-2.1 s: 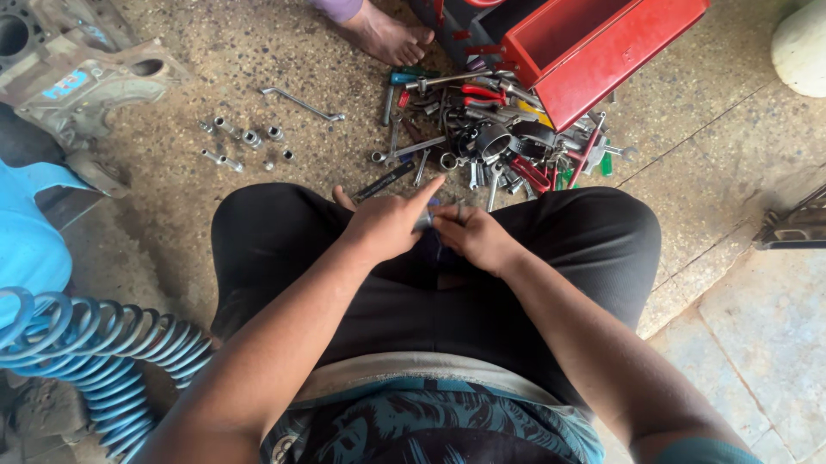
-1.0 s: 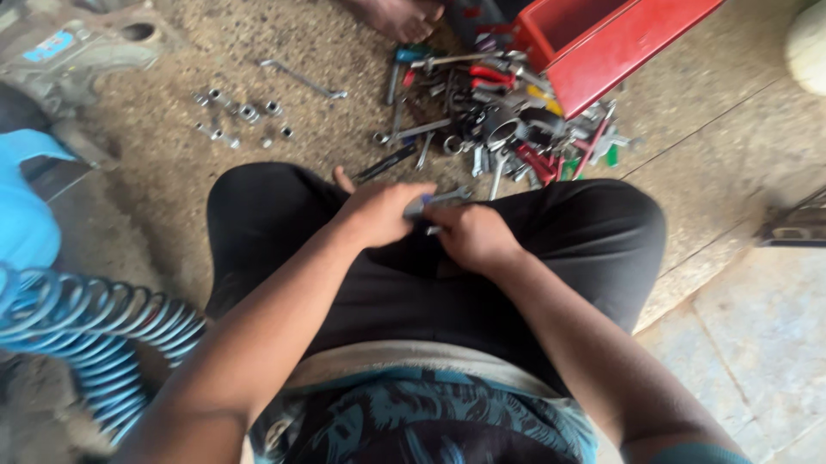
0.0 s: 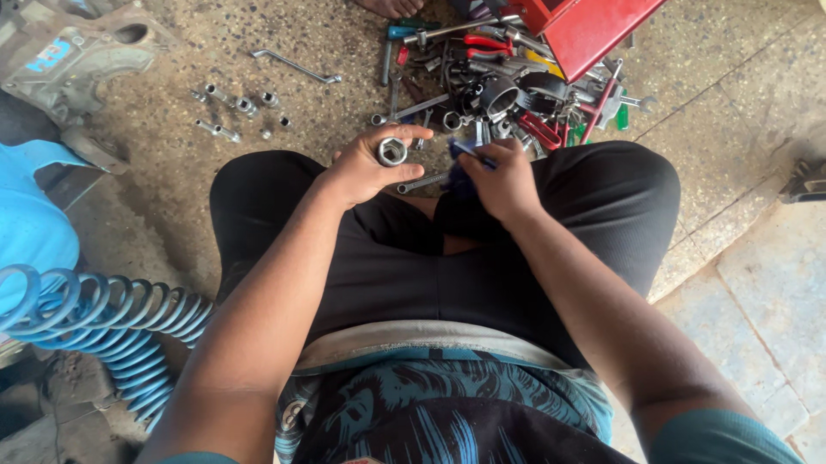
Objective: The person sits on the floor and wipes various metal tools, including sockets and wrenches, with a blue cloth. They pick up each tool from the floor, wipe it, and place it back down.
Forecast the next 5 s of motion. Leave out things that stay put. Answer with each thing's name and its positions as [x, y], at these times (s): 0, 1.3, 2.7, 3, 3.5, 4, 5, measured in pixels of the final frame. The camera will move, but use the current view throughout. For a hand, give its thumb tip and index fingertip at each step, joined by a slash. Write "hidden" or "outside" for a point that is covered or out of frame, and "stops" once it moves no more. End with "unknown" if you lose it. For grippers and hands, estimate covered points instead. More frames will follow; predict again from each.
chrome socket: [391, 152] [416, 156] [392, 154] [393, 152] [395, 151] [408, 170] [402, 165]
blue cloth: [463, 179] [441, 168] [427, 187] [430, 169] [427, 184] [424, 190] [435, 191]
thin metal tool: [474, 153] [454, 155] [442, 154] [442, 151] [440, 156] [441, 178] [448, 180]
left hand: [424, 175]/[428, 138] [398, 135]/[409, 156] [409, 151]/[399, 147] [412, 150]/[403, 142] [412, 151]/[404, 143] [410, 139]/[416, 158] [424, 160]/[419, 157]
right hand: [466, 156]/[476, 150] [440, 163]/[448, 151] [463, 153]/[449, 158] [462, 159]/[453, 151] [457, 165]/[450, 154] [437, 185]/[437, 169] [438, 186]/[438, 168]

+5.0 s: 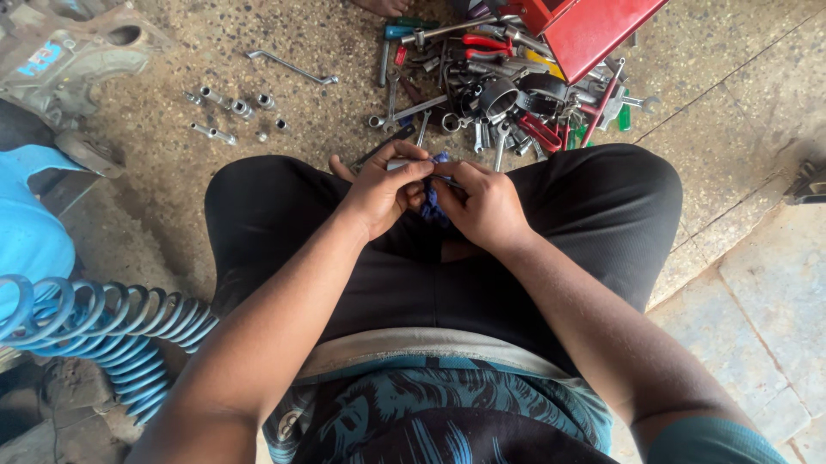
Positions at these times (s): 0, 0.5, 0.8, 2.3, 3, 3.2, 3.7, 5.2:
chrome socket: [401, 165] [397, 160] [401, 159] [407, 166] [413, 174] stops
blue cloth: [435, 191] [424, 177] [437, 192] [432, 195] [431, 190] [431, 189] [432, 198] [423, 210]
left hand: [424, 160]/[418, 156] [416, 167]/[410, 150] [420, 161]/[413, 152] [431, 176]/[423, 161] [408, 142]/[418, 160] [418, 152]/[420, 168] [438, 165]/[418, 170] [422, 153]/[421, 170]
right hand: [438, 186]/[437, 168] [444, 184]/[444, 165] [436, 186]/[433, 168] [443, 184]/[445, 169] [430, 189]/[431, 175] [431, 192]/[431, 181] [438, 186]/[445, 195] [431, 191]/[439, 186]

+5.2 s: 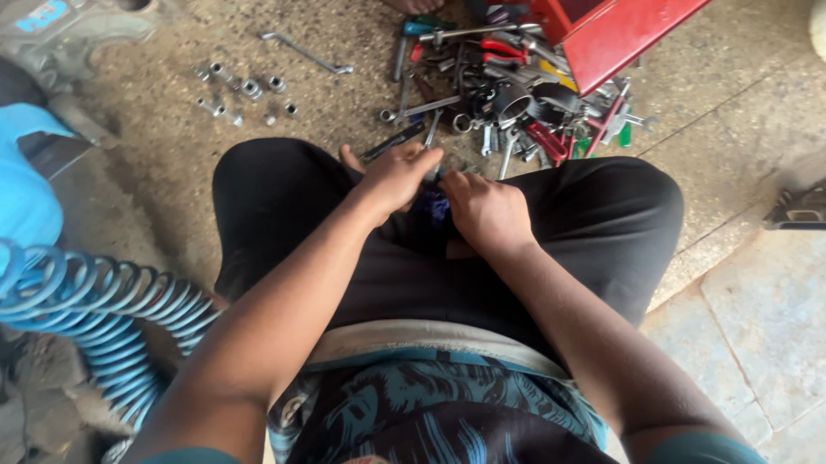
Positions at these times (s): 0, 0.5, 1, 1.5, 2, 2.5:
chrome socket: [430, 171] [429, 166] [407, 162] [420, 164] [392, 116] [283, 85]
blue cloth: [434, 206] [437, 201] [427, 173] [440, 208] [499, 175] [479, 186]
thin metal tool: hidden hidden [461, 167] [452, 173] [537, 132] [499, 146]
left hand: [437, 149]/[433, 167] [440, 147]/[430, 166] [416, 133]/[419, 152] [411, 120]/[423, 158] [391, 118]/[396, 96] [285, 61]/[269, 59]
right hand: [444, 188]/[452, 184] [443, 179]/[448, 178] [471, 170]/[471, 183] [443, 186]/[442, 181] [528, 141]/[521, 147] [491, 155]/[485, 162]

